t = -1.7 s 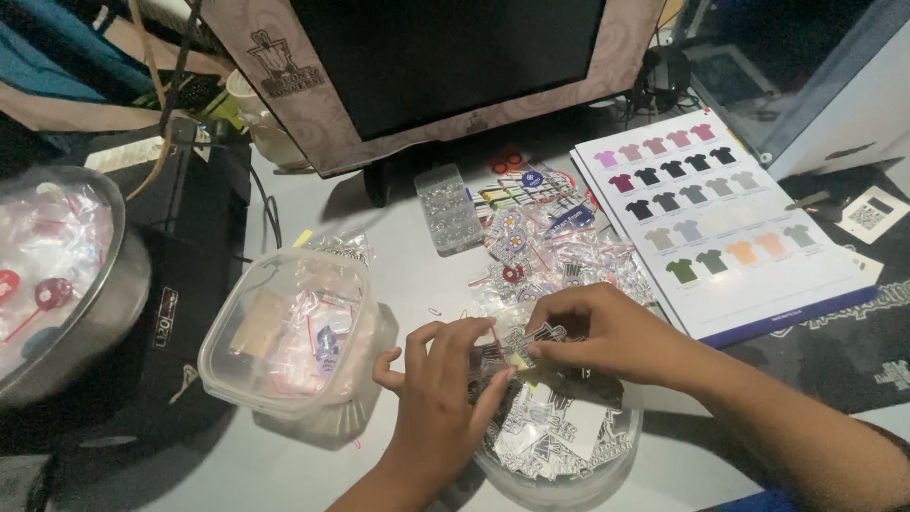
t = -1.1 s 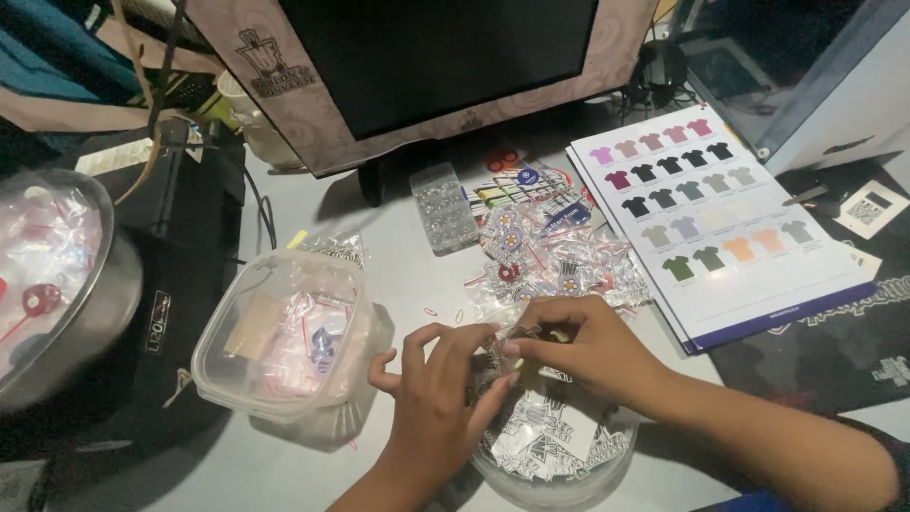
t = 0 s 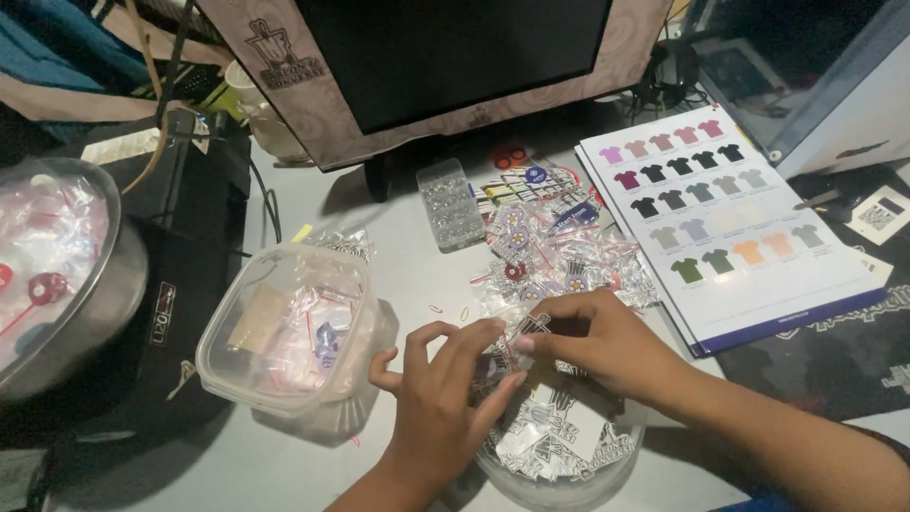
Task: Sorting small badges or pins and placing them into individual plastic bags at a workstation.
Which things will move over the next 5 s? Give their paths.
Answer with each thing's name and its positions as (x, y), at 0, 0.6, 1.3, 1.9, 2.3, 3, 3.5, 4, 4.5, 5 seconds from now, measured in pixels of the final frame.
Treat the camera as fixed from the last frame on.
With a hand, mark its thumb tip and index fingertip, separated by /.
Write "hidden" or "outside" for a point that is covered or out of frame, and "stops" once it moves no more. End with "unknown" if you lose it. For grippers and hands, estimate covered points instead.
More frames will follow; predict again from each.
small clear bag with purple badge: (493, 366) (497, 367) (520, 372) (524, 373) (513, 365) (493, 361) (488, 362) (495, 363) stops
left hand: (517, 373)/(499, 333) (520, 378)/(501, 339) (526, 383)/(517, 353) (529, 379)/(524, 355) (515, 373)/(509, 344) (514, 371)/(492, 330) (513, 372)/(488, 328) (518, 377)/(491, 330) (527, 382)/(502, 336) (526, 379)/(497, 337)
right hand: (513, 341)/(529, 359) (510, 361)/(530, 352) (524, 375)/(525, 362) (522, 374)/(535, 371) (508, 370)/(505, 369) (531, 351)/(538, 351) (531, 314)/(524, 301) (518, 347)/(514, 322) (511, 343)/(513, 318) (505, 341)/(529, 339)

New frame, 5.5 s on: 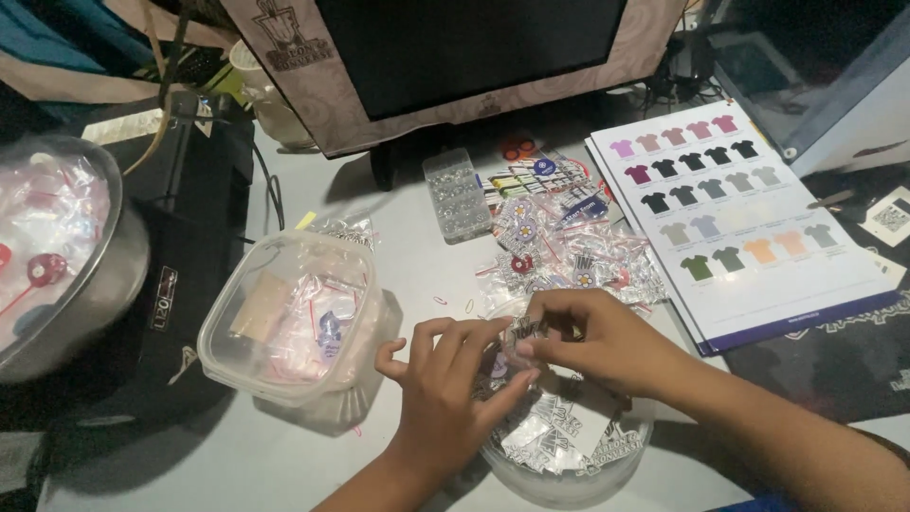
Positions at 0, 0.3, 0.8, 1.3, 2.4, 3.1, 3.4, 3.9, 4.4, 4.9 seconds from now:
small clear bag with purple badge: (505, 361) (505, 362) (505, 361) (515, 357) (506, 333) (509, 330) (509, 330) (510, 335) (519, 341) (511, 351)
left hand: (531, 371)/(506, 327) (532, 369)/(508, 326) (532, 374)/(506, 320) (503, 347)/(501, 349) (491, 341)/(489, 322) (488, 339)/(482, 319) (489, 340)/(481, 322) (489, 345)/(483, 327) (499, 347)/(493, 328) (498, 345)/(495, 342)
right hand: (519, 346)/(541, 350) (522, 344)/(517, 333) (509, 357)/(523, 358) (515, 359)/(523, 348) (526, 336)/(532, 332) (532, 324)/(526, 323) (531, 325)/(521, 325) (530, 334)/(521, 330) (531, 346)/(545, 339) (530, 365)/(519, 345)

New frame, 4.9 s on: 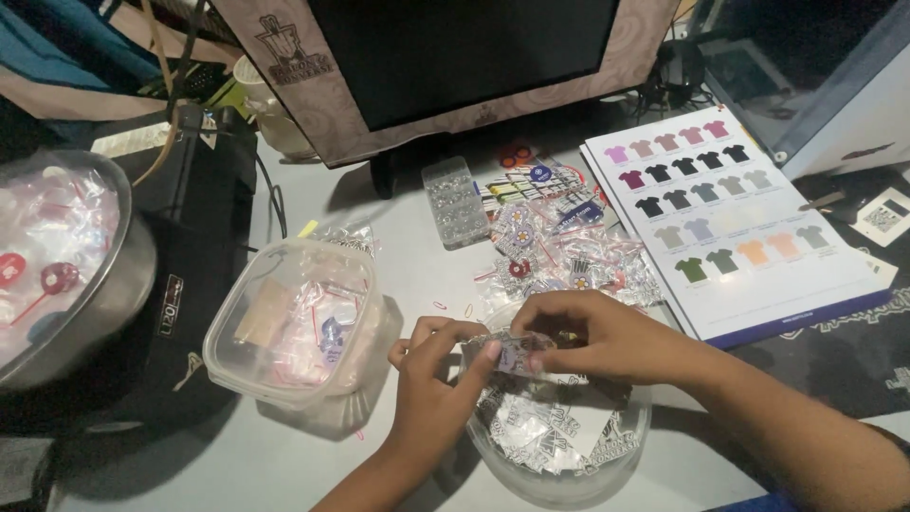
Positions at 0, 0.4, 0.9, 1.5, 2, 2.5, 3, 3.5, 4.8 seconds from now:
small clear bag with purple badge: (509, 354) (507, 347) (510, 342) (507, 336) (532, 268) (586, 241) stops
left hand: (496, 349)/(493, 346) (503, 356)/(494, 343) (482, 344)/(492, 332) (480, 337)/(484, 335) (475, 331)/(465, 307) (457, 345)/(453, 320) (298, 298)/(286, 285) (317, 354)/(328, 332) (517, 364)/(493, 305)
right hand: (526, 367)/(516, 348) (524, 344)/(528, 344) (526, 341)/(534, 341) (533, 326)/(518, 320) (578, 258)/(567, 245) (606, 227)/(614, 180) (586, 242)/(587, 210) (589, 244)/(591, 225) (522, 379)/(520, 353)

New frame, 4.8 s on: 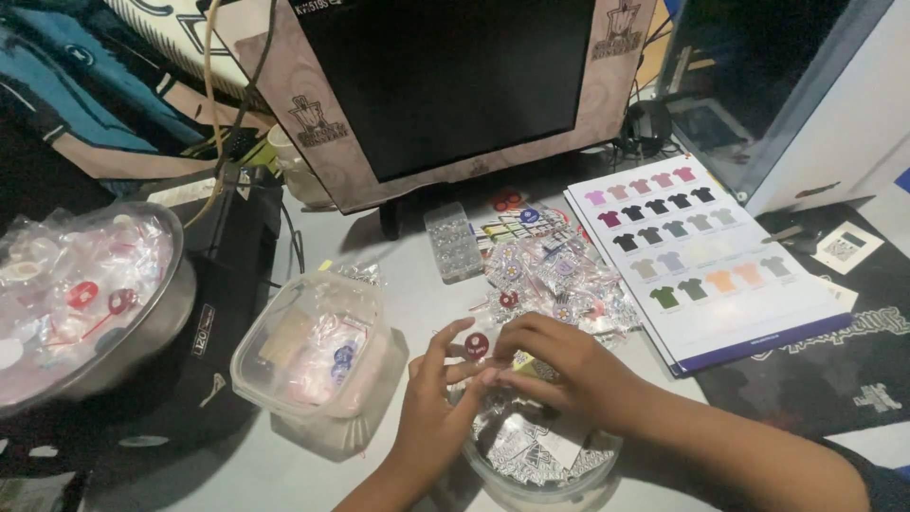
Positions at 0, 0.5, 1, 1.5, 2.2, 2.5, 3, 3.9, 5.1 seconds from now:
small clear bag with dark red badge: (479, 348) (493, 357) (482, 364) (480, 366) (472, 372) (471, 368) (471, 367) (483, 373) (491, 381)
left hand: (495, 374)/(476, 324) (473, 362)/(477, 357) (504, 393)/(472, 317) (508, 394)/(484, 339) (493, 380)/(476, 354) (496, 380)/(477, 350) (492, 378)/(473, 349) (506, 394)/(487, 349) (513, 401)/(490, 358)
right hand: (496, 383)/(496, 361) (514, 369)/(496, 332) (510, 356)/(503, 350) (505, 375)/(506, 357) (508, 354)/(506, 355) (505, 382)/(505, 352) (518, 386)/(504, 359) (510, 356)/(505, 353) (508, 372)/(495, 349)

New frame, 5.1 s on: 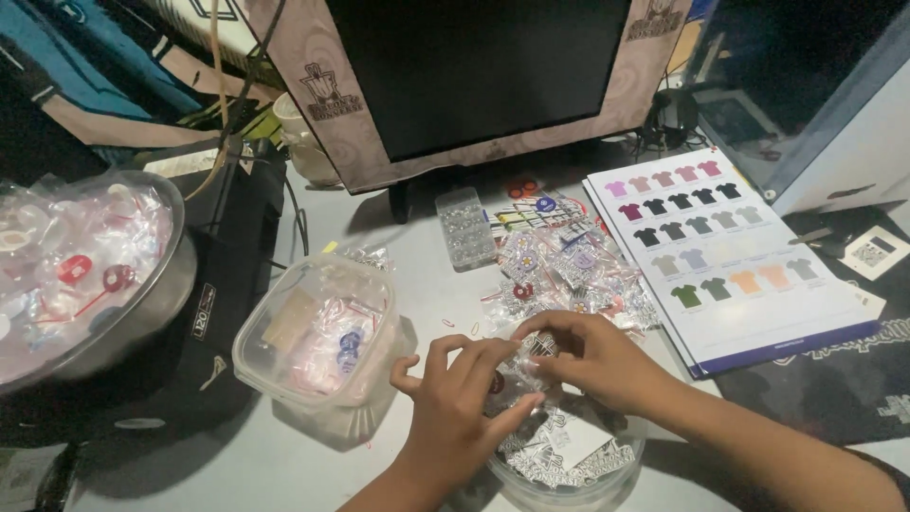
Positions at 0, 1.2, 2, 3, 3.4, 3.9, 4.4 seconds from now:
small clear bag with dark red badge: (513, 377) (538, 388) (492, 363) (498, 364) (503, 364) (504, 362) (517, 369)
black-and-white logo sticker: hidden hidden hidden (550, 348) (536, 362) (540, 349) (560, 359)
left hand: (536, 399)/(513, 353) (552, 410)/(537, 370) (521, 379)/(500, 340) (522, 381)/(503, 337) (524, 385)/(507, 343) (521, 379)/(500, 340) (528, 375)/(519, 347)
right hand: (529, 367)/(515, 342) (549, 381)/(565, 378) (528, 408)/(520, 382) (531, 357)/(533, 350) (527, 366)/(536, 359) (532, 353)/(533, 368) (542, 373)/(564, 368)

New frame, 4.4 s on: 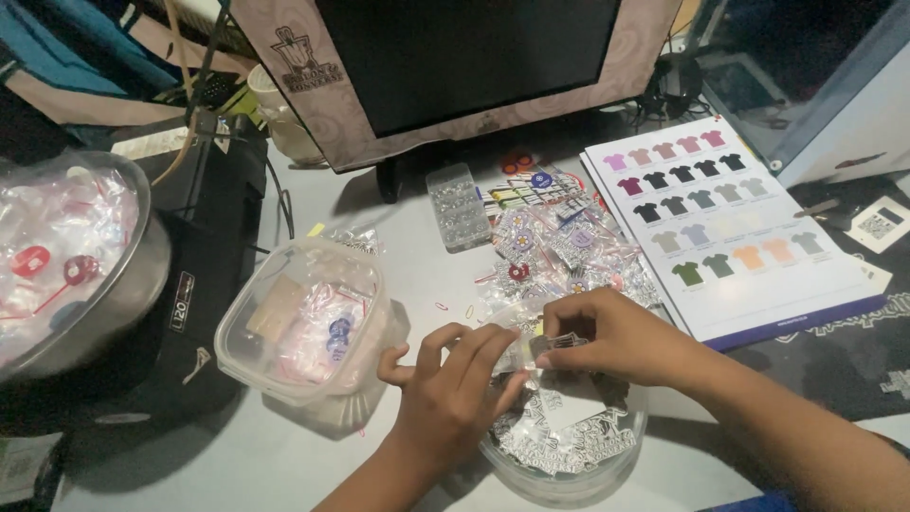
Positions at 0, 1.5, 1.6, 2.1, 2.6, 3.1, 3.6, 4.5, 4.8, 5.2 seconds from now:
small clear bag with dark red badge: (512, 357) (519, 360) (518, 360) (521, 359) (524, 343) (521, 355) (509, 347) stops
black-and-white logo sticker: (557, 344) (545, 339) (543, 340) (539, 344) hidden hidden hidden hidden hidden hidden
left hand: (523, 362)/(513, 334) (525, 366)/(516, 336) (524, 368)/(517, 333) (532, 372)/(511, 335) (503, 359)/(453, 286) (506, 357)/(494, 330) (493, 342)/(490, 340) (484, 337)/(493, 335) (480, 337)/(487, 335) (489, 343)/(491, 328)
right hand: (539, 359)/(561, 353) (526, 356)/(536, 355) (527, 355)/(531, 349) (516, 361)/(528, 357) (525, 349)/(534, 342) (522, 357)/(528, 344) (524, 347)/(516, 342) (532, 337)/(532, 329) (531, 348)/(537, 333) (527, 352)/(524, 338)

